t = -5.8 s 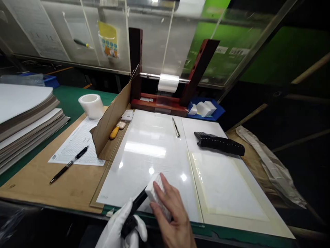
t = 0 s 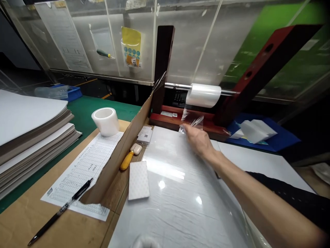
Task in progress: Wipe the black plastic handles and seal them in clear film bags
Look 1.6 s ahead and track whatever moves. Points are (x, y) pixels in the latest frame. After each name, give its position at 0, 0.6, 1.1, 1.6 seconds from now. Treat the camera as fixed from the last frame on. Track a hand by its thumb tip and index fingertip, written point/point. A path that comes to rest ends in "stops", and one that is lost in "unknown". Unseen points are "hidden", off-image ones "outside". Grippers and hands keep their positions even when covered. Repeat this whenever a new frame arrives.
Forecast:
curved black plastic handle: outside outside (194, 235) (194, 235)
clear film bag: (191, 122) (206, 204) outside (203, 227)
right hand: (187, 131)/(186, 125) outside outside (219, 224)/(215, 210)

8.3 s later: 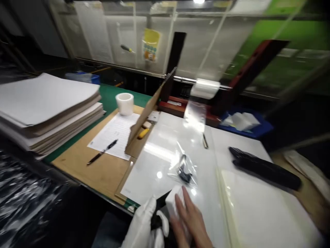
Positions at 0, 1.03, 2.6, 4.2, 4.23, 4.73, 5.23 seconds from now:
white wiping pad: (175, 200) (171, 214) (159, 205) hidden hidden (153, 151) (153, 151)
curved black plastic handle: (160, 205) (158, 227) (152, 228) hidden hidden hidden (241, 238)
left hand: (161, 193)/(169, 214) (161, 228)/(160, 217) (165, 216)/(167, 206) unknown
right hand: (178, 218)/(175, 199) (184, 226)/(174, 205) (169, 222)/(161, 204) unknown

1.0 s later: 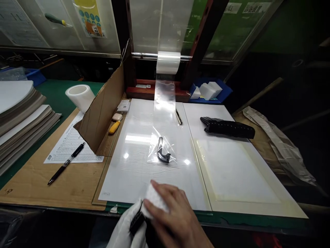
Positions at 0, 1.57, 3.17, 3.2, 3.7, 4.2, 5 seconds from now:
white wiping pad: (155, 198) (142, 195) hidden hidden (126, 144) stops
curved black plastic handle: (137, 221) (128, 228) hidden hidden outside (206, 202) (164, 133)
left hand: (143, 217)/(143, 206) (143, 206)/(147, 194) outside outside outside (202, 191)/(208, 193) (151, 157)/(152, 160)
right hand: (162, 208)/(148, 194) (147, 211)/(133, 199) unknown

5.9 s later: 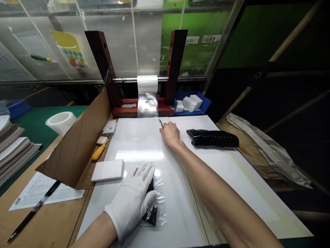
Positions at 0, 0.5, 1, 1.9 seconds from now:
curved black plastic handle: (150, 216) (145, 206) (145, 206) (148, 208)
curved black plastic handle: (151, 186) (151, 176) stops
clear film bag: (156, 198) (146, 193) (149, 190) (150, 193)
slim metal utility knife: (162, 125) (156, 133) (174, 134) (168, 140)
left hand: (154, 187)/(157, 166) (141, 144)/(139, 124) (144, 148)/(141, 129) (138, 212)/(149, 213)
right hand: (159, 128)/(163, 126) (157, 133)/(155, 134) (174, 132)/(170, 135) (165, 209)/(156, 214)

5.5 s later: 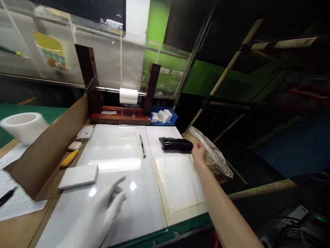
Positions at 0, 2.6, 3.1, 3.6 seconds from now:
stack of black plastic handles: hidden outside hidden (205, 106)
right hand: (194, 140)/(197, 140) outside unknown

